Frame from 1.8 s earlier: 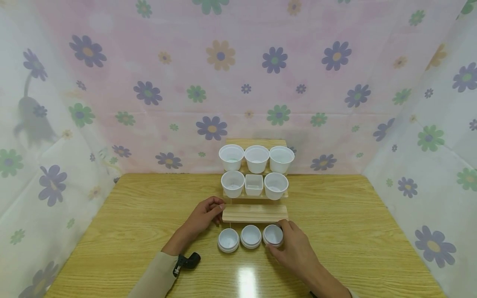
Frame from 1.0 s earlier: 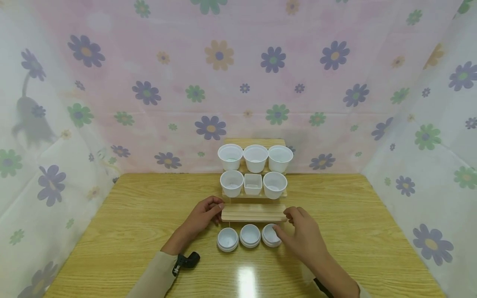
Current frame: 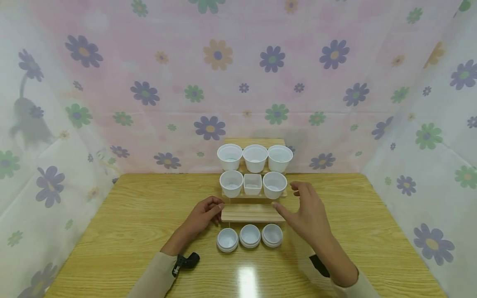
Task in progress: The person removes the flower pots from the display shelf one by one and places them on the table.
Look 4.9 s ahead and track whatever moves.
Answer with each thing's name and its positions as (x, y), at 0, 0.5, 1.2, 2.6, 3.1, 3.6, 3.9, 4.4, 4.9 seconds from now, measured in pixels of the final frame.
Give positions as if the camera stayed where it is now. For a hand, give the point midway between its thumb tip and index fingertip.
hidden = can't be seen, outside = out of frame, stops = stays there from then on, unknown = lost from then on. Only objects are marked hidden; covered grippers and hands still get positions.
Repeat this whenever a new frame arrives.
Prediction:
round white flower pot: (274, 185) (274, 185) (274, 185) (277, 186) (278, 189) (283, 194) (284, 196) (289, 201) (296, 210)
right hand: (277, 195) (273, 187) (269, 184) (270, 186) (271, 188) (277, 194) (278, 196) (283, 201) (289, 209)

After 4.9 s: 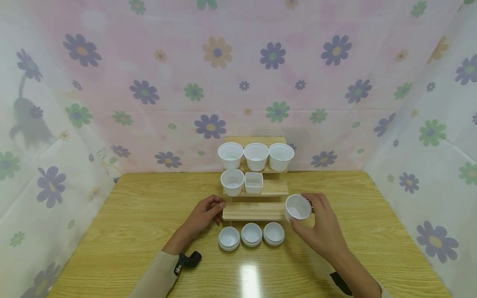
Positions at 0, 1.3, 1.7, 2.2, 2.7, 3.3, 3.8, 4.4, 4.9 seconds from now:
round white flower pot: (297, 209) (302, 226) (300, 227) (298, 228) (297, 230) (293, 231) stops
right hand: (291, 208) (296, 225) (293, 226) (292, 227) (291, 227) (286, 218) (281, 211) (272, 203) (265, 197)

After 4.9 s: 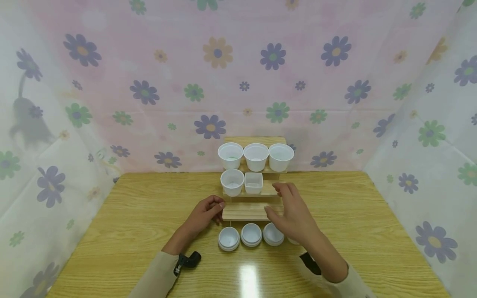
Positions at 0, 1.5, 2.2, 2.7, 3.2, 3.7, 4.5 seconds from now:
small square white pot: (253, 182) (253, 182) (253, 182) (254, 183) (255, 183) (256, 184) (264, 186)
right hand: (265, 197) (254, 187) (252, 184) (252, 184) (253, 184) (255, 185) (262, 186)

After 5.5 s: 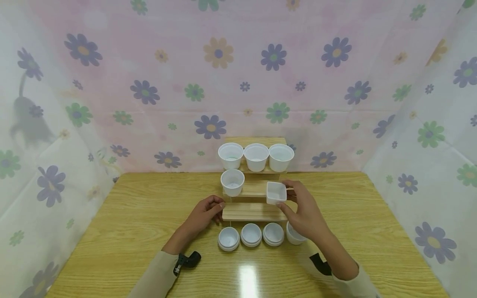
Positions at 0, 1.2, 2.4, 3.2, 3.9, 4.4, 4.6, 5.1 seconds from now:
small square white pot: (277, 193) (294, 204) (314, 210) (321, 219) (320, 226) (318, 228) (318, 228) (318, 232)
right hand: (275, 193) (293, 204) (311, 210) (317, 220) (316, 229) (315, 230) (315, 231) (312, 226)

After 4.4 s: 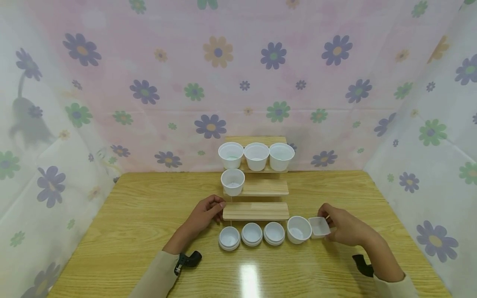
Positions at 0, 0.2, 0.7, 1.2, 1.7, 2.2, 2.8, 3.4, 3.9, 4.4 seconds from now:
right hand: (316, 230) (316, 230) (312, 226) (300, 209) (288, 203) (278, 203) (268, 200) (263, 197) (256, 192) (251, 188)

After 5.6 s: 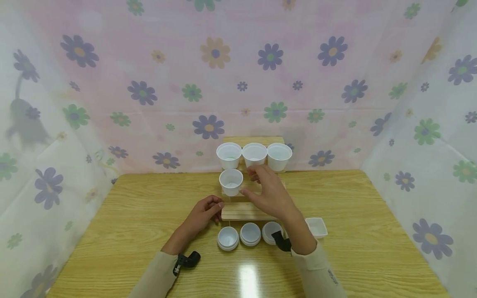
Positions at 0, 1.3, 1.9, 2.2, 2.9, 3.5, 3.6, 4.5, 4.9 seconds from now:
round white flower pot: (231, 182) (231, 182) (231, 181) (231, 181) (231, 181) (232, 181) (232, 181) (235, 184) (237, 190)
right hand: (239, 181) (230, 181) (229, 181) (229, 182) (229, 181) (230, 181) (231, 181) (232, 184) (234, 189)

